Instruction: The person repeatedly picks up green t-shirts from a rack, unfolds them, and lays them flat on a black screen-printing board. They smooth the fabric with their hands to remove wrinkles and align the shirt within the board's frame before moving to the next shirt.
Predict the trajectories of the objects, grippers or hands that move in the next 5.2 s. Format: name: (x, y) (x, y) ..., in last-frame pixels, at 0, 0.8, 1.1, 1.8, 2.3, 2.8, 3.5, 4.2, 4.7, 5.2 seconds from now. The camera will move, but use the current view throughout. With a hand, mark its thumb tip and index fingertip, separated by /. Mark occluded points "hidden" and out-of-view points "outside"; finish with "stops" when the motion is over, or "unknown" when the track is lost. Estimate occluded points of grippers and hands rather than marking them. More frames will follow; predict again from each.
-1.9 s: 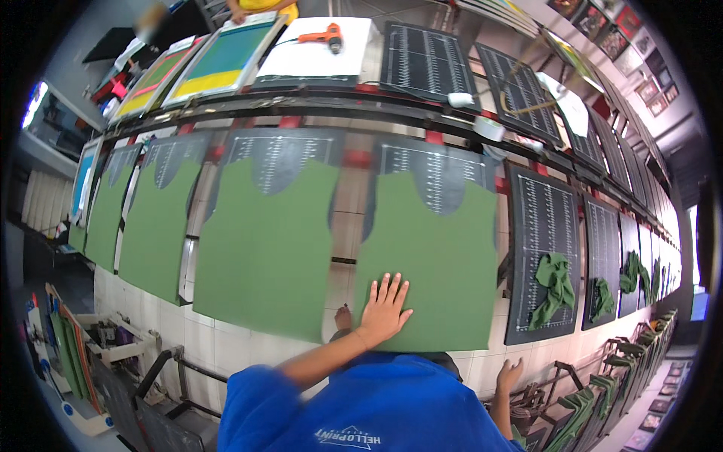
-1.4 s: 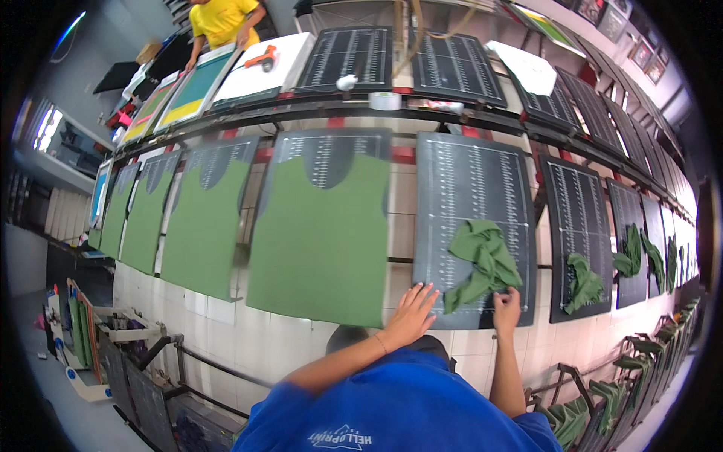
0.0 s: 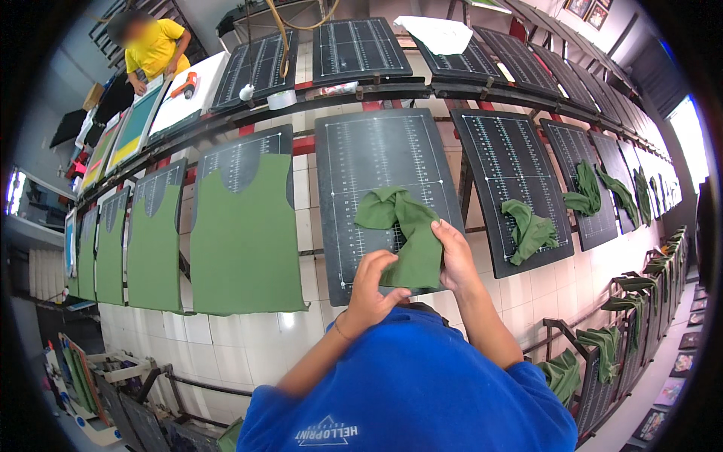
green t-shirt: (409, 229) (407, 219) (395, 224) (377, 171) (376, 65) (393, 159) (395, 244) (395, 237) (394, 229) (393, 229)
left hand: (413, 291)/(394, 257) (399, 268)/(398, 261) (397, 251)/(398, 249) (261, 102)/(246, 56) (211, 27)/(214, 21) (321, 234)/(329, 221) (349, 328)/(350, 323) (357, 162)/(352, 161) (347, 164)/(345, 160) (344, 161)/(343, 159)
right hand: (435, 222)/(424, 225) (442, 211)/(426, 208) (414, 247)/(416, 239) (585, 118)/(591, 106) (569, 42)/(564, 39) (496, 208)/(492, 204) (471, 313)/(472, 308) (422, 160)/(420, 151) (426, 153)/(427, 149) (425, 153)/(427, 151)

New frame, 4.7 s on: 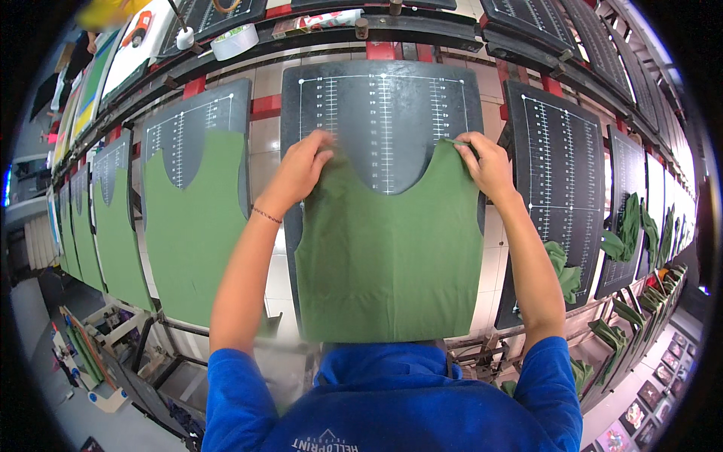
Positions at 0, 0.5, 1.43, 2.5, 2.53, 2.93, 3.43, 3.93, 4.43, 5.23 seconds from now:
green t-shirt: (389, 253) (388, 251) (388, 239) (390, 238) (390, 238) (389, 235) (387, 238) (390, 236) (388, 234) (381, 235)
left hand: (330, 151)/(329, 142) (328, 141)/(326, 136) (332, 115)/(325, 112) (295, 284)/(286, 279) (298, 294)/(289, 291) (307, 319)/(299, 316) (307, 318)/(291, 306) (310, 234)/(300, 228) (300, 145)/(287, 138) (284, 135)/(278, 129)
right hand: (459, 147)/(461, 140) (456, 144)/(460, 140) (456, 120)/(460, 119) (473, 277)/(482, 265) (469, 290)/(475, 280) (471, 318)/(471, 322) (457, 302)/(470, 288) (358, 318)/(346, 283) (339, 308)/(319, 270) (292, 200)/(302, 156)

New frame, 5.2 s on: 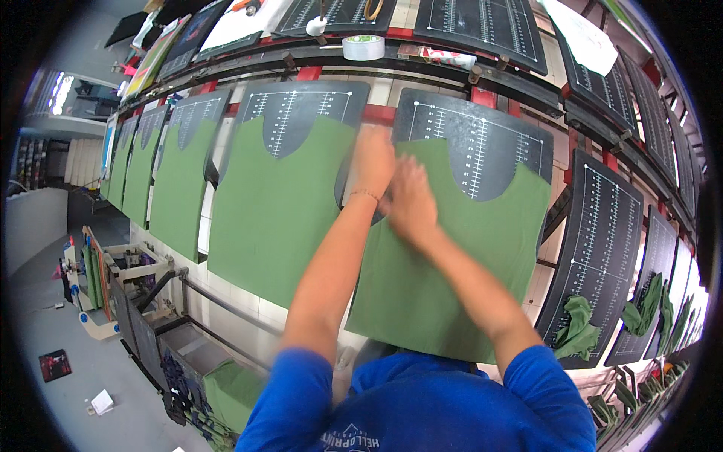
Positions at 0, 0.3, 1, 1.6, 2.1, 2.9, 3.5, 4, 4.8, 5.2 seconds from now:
green t-shirt: (577, 329) (577, 329) (577, 329) (579, 333) (623, 335) (629, 303) (602, 284) (617, 298) hidden (670, 360)
left hand: (392, 143)/(389, 135) (426, 223)/(416, 199) (448, 292)/(443, 263) (556, 347)/(564, 334) (635, 314)/(631, 308) (597, 342)/(599, 337) (573, 319)/(571, 318) (587, 333)/(584, 336) unknown
right hand: (380, 201)/(401, 166) (416, 322)/(414, 280) (442, 366)/(447, 344) (591, 334)/(598, 328) (603, 351)/(613, 329) (645, 292)/(632, 286) (584, 333)/(588, 325) (607, 332)/(604, 327) unknown

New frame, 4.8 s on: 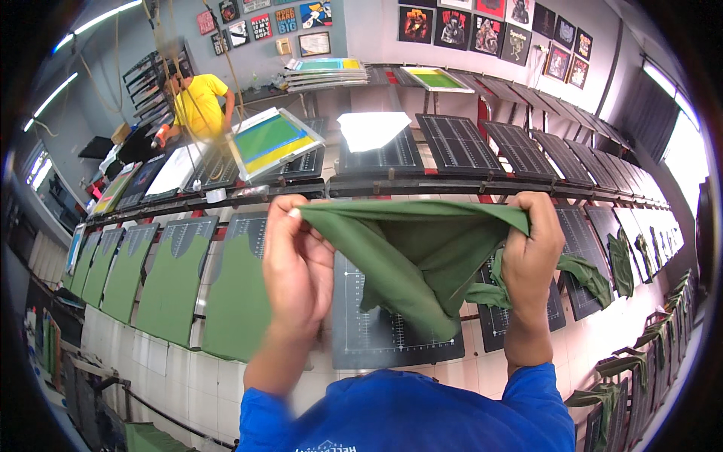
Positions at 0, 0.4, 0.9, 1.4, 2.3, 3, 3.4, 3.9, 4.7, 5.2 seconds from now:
green t-shirt: (412, 254) (417, 241) (393, 209) (399, 291) (397, 309) (395, 296) (395, 295) (397, 298) (397, 308) (395, 305)
left hand: (292, 212)/(302, 207) (343, 189)/(333, 176) (299, 214)/(300, 210) (340, 365)/(340, 357) (361, 251)/(360, 242) (363, 237)/(359, 237) (363, 236)/(359, 235) (341, 274)/(336, 268) (334, 362)/(330, 361) (333, 360)/(326, 354)
right hand: (516, 220)/(511, 204) (511, 159)/(498, 144) (528, 227)/(519, 209) (477, 356)/(469, 347) (423, 251)/(423, 239) (427, 234)/(429, 233) (425, 231)/(428, 231) (455, 267)/(459, 260) (470, 364)/(474, 369) (395, 295)/(395, 269)

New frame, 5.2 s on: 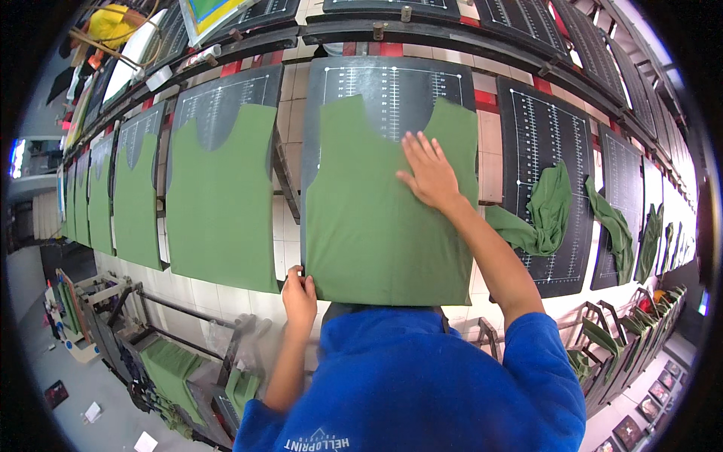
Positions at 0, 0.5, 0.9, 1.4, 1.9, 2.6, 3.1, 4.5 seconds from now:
green t-shirt: (543, 214) (543, 214) (543, 214) (543, 214) (543, 214) (537, 200) (523, 199) (558, 204)
green t-shirt: (612, 226) (612, 226) (612, 226) (612, 226) (612, 226) (612, 226) (625, 240) (643, 258)
left hand: (308, 277)/(299, 269) (319, 202)/(313, 198) (291, 231)/(288, 227) (333, 304)/(327, 296) (369, 292)/(367, 282) (499, 228)/(493, 209) (498, 198)/(485, 182) (606, 269)/(608, 252)
right hand: (392, 195)/(397, 156) (344, 225)/(347, 184) (319, 144)/(328, 103) (425, 140)/(435, 101) (439, 167)/(450, 133) (541, 234)/(544, 224) (620, 220)/(620, 217) (607, 243)/(593, 236)

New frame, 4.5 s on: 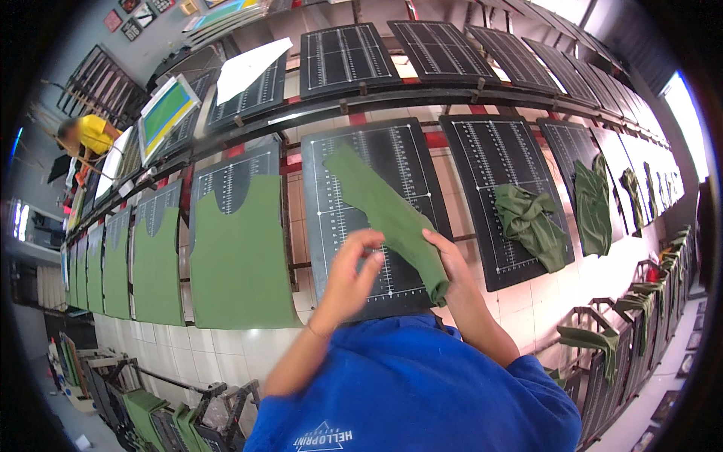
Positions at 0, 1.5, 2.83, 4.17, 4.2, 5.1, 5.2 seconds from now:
green t-shirt: (390, 218) (376, 221) (381, 214) (388, 264) (388, 263) (385, 252) (385, 252)
left hand: (379, 252)/(379, 233) (276, 255)/(278, 247) (322, 297)/(320, 300) (341, 180)/(341, 175) (341, 179)/(342, 175) (334, 158)/(330, 156) (335, 158)/(330, 156)
right hand: (426, 229)/(409, 230) (487, 219)/(486, 215) (474, 277)/(473, 274) (417, 168)/(418, 165) (417, 167)/(418, 165) (408, 145)/(412, 144) (408, 145)/(411, 143)

